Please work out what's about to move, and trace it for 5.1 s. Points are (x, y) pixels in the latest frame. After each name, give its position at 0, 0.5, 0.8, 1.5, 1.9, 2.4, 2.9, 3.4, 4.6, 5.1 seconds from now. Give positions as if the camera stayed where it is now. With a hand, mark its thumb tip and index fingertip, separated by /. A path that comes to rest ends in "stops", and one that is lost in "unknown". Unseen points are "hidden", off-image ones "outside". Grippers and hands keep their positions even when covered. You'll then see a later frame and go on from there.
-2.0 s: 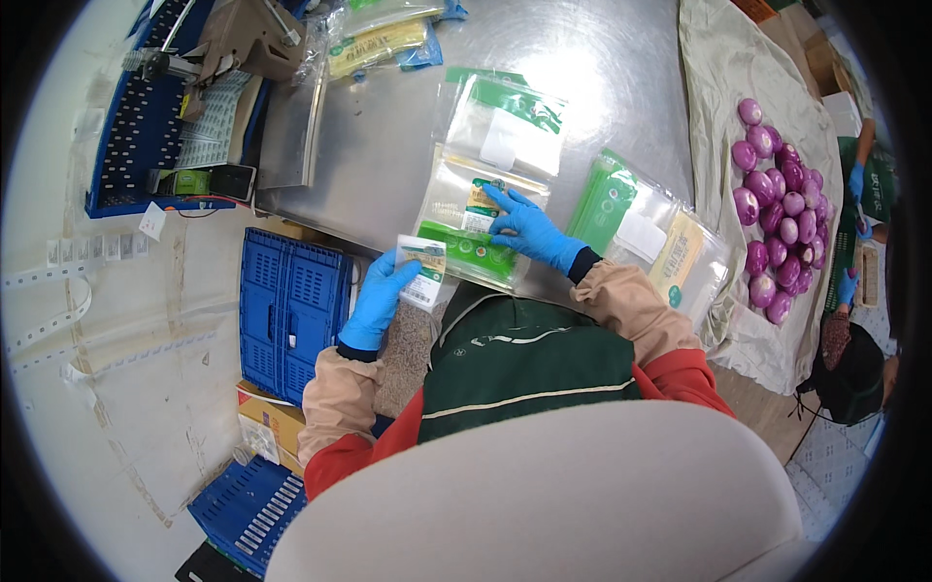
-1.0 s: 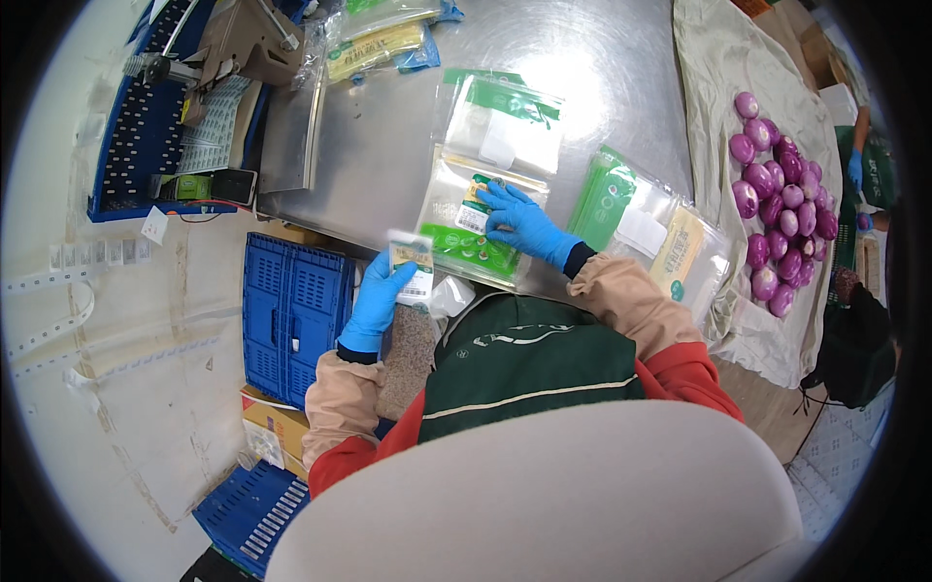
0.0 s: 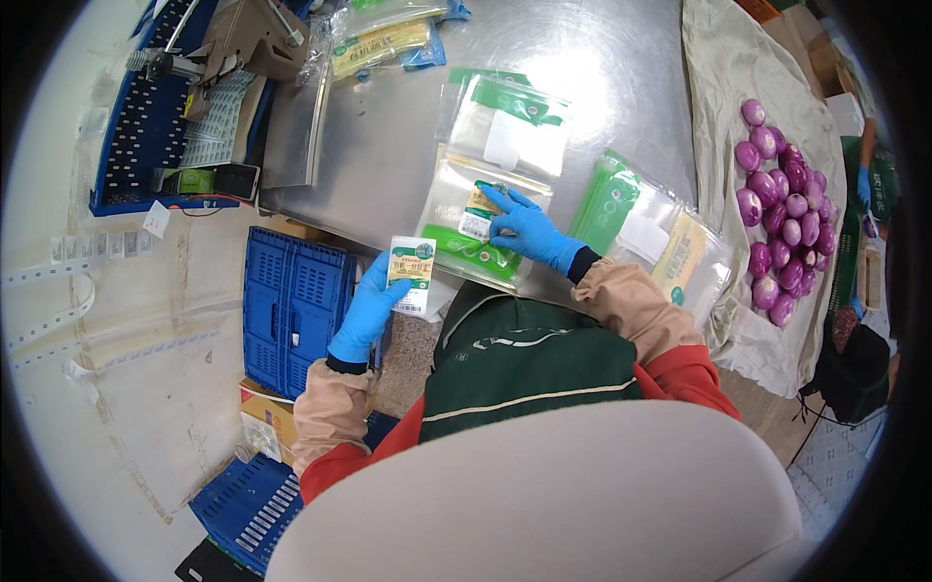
strip of product labels: (411, 274) (477, 225) (460, 273) (439, 256) (482, 226) (422, 267) (481, 223) (417, 260) (427, 271) (442, 260)
clear bag with green band: (482, 218) (509, 125) (509, 125) (509, 125) hidden hidden hidden hidden hidden hidden
clear bag with green band: hidden (480, 217) (480, 217) (484, 217) (509, 126) (509, 126) hidden hidden hidden hidden
clear bag with green band: hidden hidden hidden hidden (482, 218) (483, 218) (511, 126) (511, 126) hidden hidden
clear bag with green band: hidden hidden hidden hidden hidden hidden (480, 217) (485, 217) (510, 127) (510, 127)
left hand: (413, 279)/(415, 258) (472, 194)/(472, 194) (465, 267)/(471, 258) (434, 248)/(436, 231) (480, 194)/(479, 194) (426, 270)/(428, 251) (478, 193)/(479, 198) (420, 267)/(422, 250) (424, 277)/(428, 261) (437, 250)/(443, 230)
right hand: (493, 246)/(497, 232) (522, 146)/(519, 128) (488, 232)/(482, 198) (498, 225)/(498, 214) (512, 162)/(509, 141) (499, 250)/(493, 230) (517, 162)/(512, 142) (496, 253)/(496, 235) (498, 254)/(489, 223) (497, 231)/(497, 224)

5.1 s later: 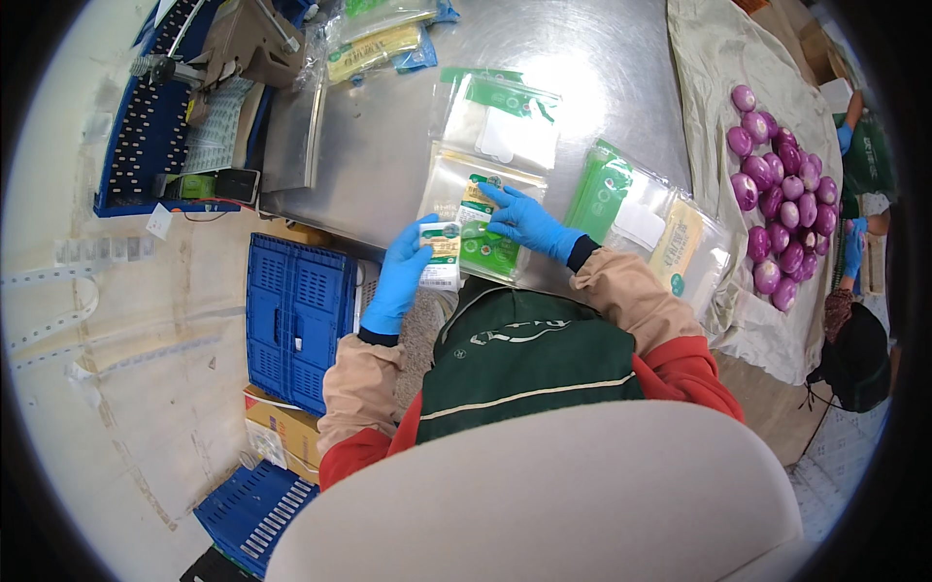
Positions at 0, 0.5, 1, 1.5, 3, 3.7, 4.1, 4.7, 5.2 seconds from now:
strip of product labels: (440, 255) (445, 238) (450, 237) (469, 237) (426, 263) (469, 257) (426, 251) (468, 255) (448, 245)
clear bag with green band: (479, 212) (503, 128) (499, 121) (499, 121) hidden hidden hidden hidden hidden
clear bag with green band: hidden hidden hidden hidden (485, 214) (503, 125) (503, 125) hidden hidden
clear bag with green band: hidden hidden hidden hidden hidden (478, 216) (485, 214) (495, 121) (495, 121)
clear bag with green band: hidden hidden hidden hidden hidden hidden hidden (478, 214) (479, 177)
left hand: (435, 245)/(440, 225) (441, 209)/(447, 201) (448, 211)/(450, 216) (477, 253)/(480, 248) (427, 267)/(428, 246) (474, 260)/(480, 253) (424, 263)/(426, 244) (475, 262)/(480, 251) (444, 236)/(445, 220)
right hand: (494, 225)/(494, 218) (481, 170)/(480, 152) (524, 175)/(522, 159) (490, 197)/(487, 182) (501, 242)/(500, 230) (492, 223)/(487, 178) (502, 235)/(499, 223) (492, 224)/(489, 189) (521, 169)/(521, 172)

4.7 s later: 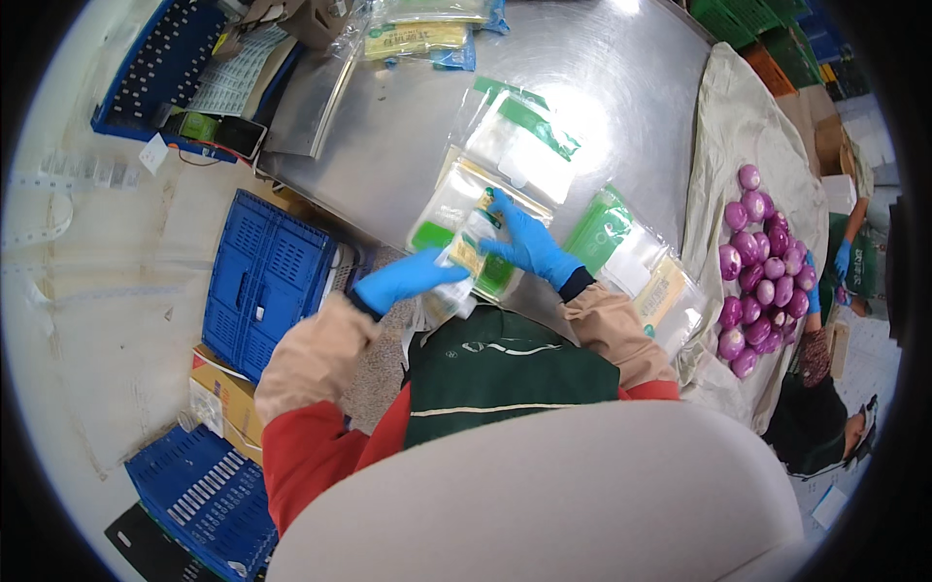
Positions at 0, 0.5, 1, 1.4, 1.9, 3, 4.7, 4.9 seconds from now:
strip of product labels: (462, 265) (443, 251) (455, 276) (430, 256) (469, 256) (480, 246) (479, 236) (479, 236)
clear bag with green band: (478, 227) (487, 190) (522, 146) (522, 146) hidden hidden hidden hidden
clear bag with green band: hidden hidden (477, 229) (485, 227) (521, 146) hidden hidden hidden
left hand: (468, 273)/(473, 263) (442, 240)/(445, 225) (456, 283)/(461, 280) (431, 250)/(437, 238) (478, 256)/(478, 258) (490, 239)/(490, 239) (487, 197)/(483, 206) (494, 172)/(486, 176)
right hand: (489, 240)/(495, 205) (530, 194)/(529, 197) (490, 243)/(492, 211) (505, 229)/(505, 220) (495, 227)/(497, 202) (508, 209)/(502, 196) (514, 193)/(512, 180) (502, 190)/(500, 179)

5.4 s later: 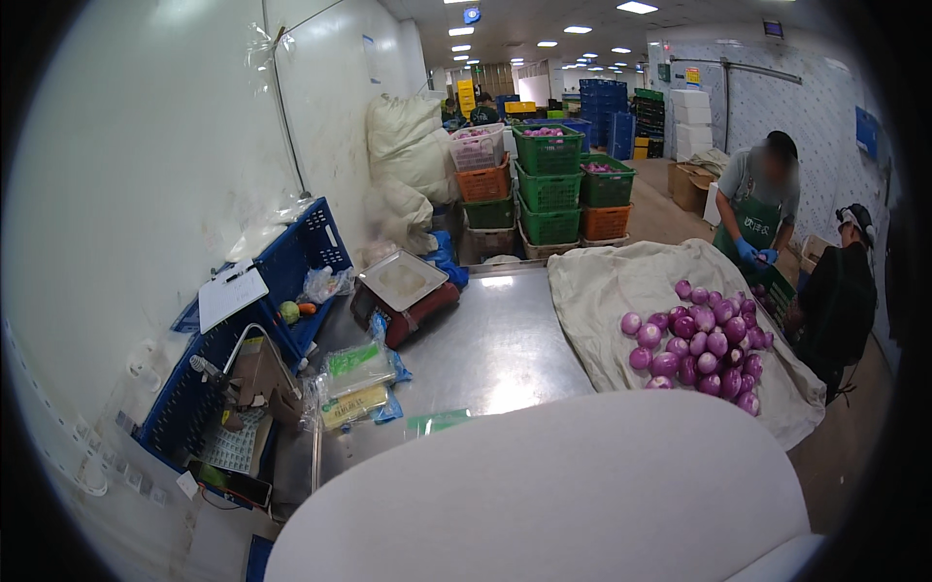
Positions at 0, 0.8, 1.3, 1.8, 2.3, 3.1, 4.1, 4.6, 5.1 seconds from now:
strip of product labels: (465, 522) (463, 522) (452, 552) (432, 551) (466, 547) (461, 527) (461, 527) (416, 558) (463, 524)
clear bag with green band: hidden (461, 515) (461, 515) (451, 507) (464, 446) hidden hidden hidden hidden
clear bag with green band: hidden hidden hidden hidden hidden hidden (459, 515) (463, 518) (459, 447)
left hand: (445, 468)/(439, 469) (450, 501)/(456, 504) (453, 551)/(458, 548) (430, 540)/(431, 531) (463, 543)/(465, 542) (452, 499)/(455, 504) (452, 500)/(454, 507) (412, 554)/(414, 544) (457, 501)/(456, 507)
right hand: (498, 428)/(495, 417) (497, 465)/(491, 455) (469, 514)/(463, 499) (478, 493)/(478, 490) (472, 513)/(464, 497) (463, 481)/(456, 470) (461, 489)/(458, 478) (476, 526)/(477, 522) (463, 487)/(457, 475)

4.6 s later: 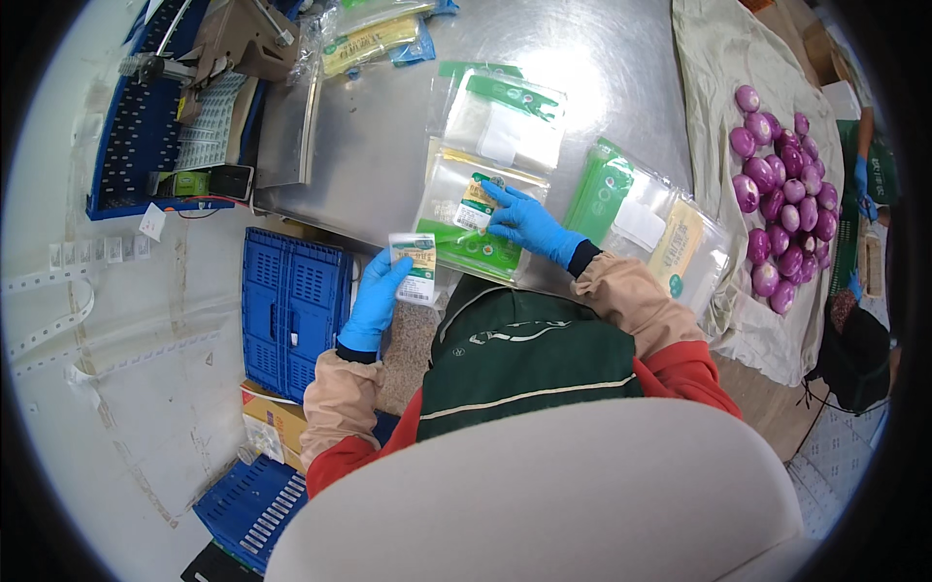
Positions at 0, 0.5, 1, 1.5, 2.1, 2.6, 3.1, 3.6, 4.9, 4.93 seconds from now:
strip of product labels: (414, 268) (478, 223) (412, 257) (483, 214) (400, 285) (479, 222) (418, 266) (435, 261) (479, 220) (481, 215)
clear bag with green band: (481, 214) (503, 119) (503, 119) hidden hidden hidden hidden hidden hidden hidden
clear bag with green band: hidden (478, 212) (480, 213) (504, 118) (504, 118) hidden hidden hidden hidden hidden
left hand: (410, 263)/(415, 245) (480, 191)/(475, 196) (414, 263)/(416, 246) (477, 186)/(478, 188) (396, 276)/(397, 257) (473, 181)/(472, 186) (421, 273)/(425, 257) (431, 252)/(436, 232) (472, 196)/(473, 202) (474, 187)/(473, 199)
right hand: (494, 233)/(496, 227) (494, 177)/(490, 157) (495, 227)/(496, 220) (503, 165)/(497, 151) (492, 233)/(496, 227) (512, 149)/(507, 135) (494, 248)/(490, 223) (493, 231)/(494, 223) (551, 125)/(550, 107) (531, 139)/(528, 119)

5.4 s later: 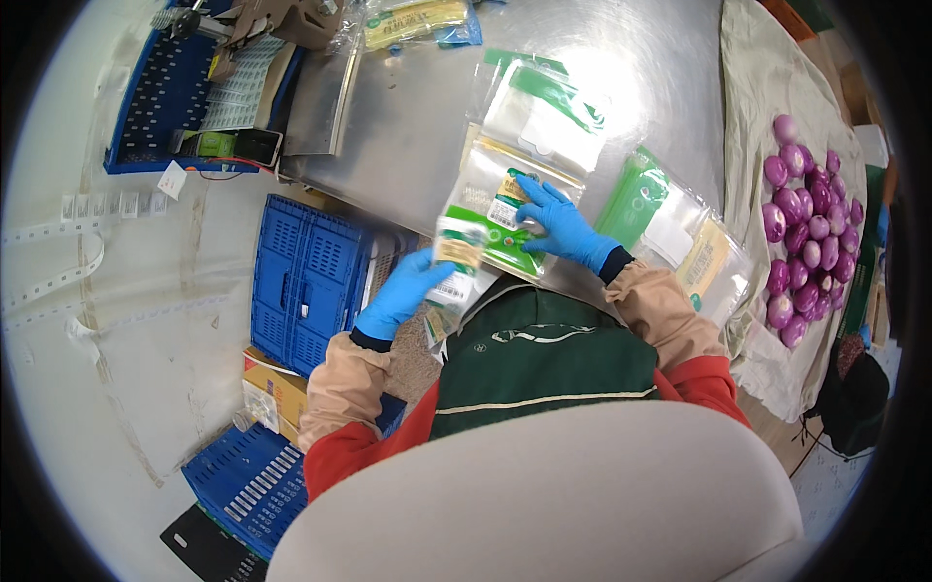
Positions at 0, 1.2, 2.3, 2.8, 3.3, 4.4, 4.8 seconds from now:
strip of product labels: (456, 262) (434, 238) (462, 239) (492, 241) (466, 237) (487, 227) (497, 225)
clear bag with green band: hidden (512, 207) (547, 116) hidden hidden hidden hidden
clear bag with green band: hidden hidden (512, 201) (547, 116) (547, 116) hidden hidden
clear bag with green band: hidden hidden hidden (510, 208) (508, 168) hidden hidden
left hand: (452, 268)/(459, 253) (434, 241)/(438, 220) (460, 235)/(466, 218) (504, 240)/(502, 238) (464, 230)/(467, 208) (483, 211)/(488, 197) (507, 228)/(504, 228)
right hand: (525, 241)/(520, 217) (523, 220)/(525, 211) (534, 197)/(532, 193) (517, 218)/(521, 183) (555, 174)/(556, 170) (586, 131)/(583, 123) (522, 203)/(526, 176)

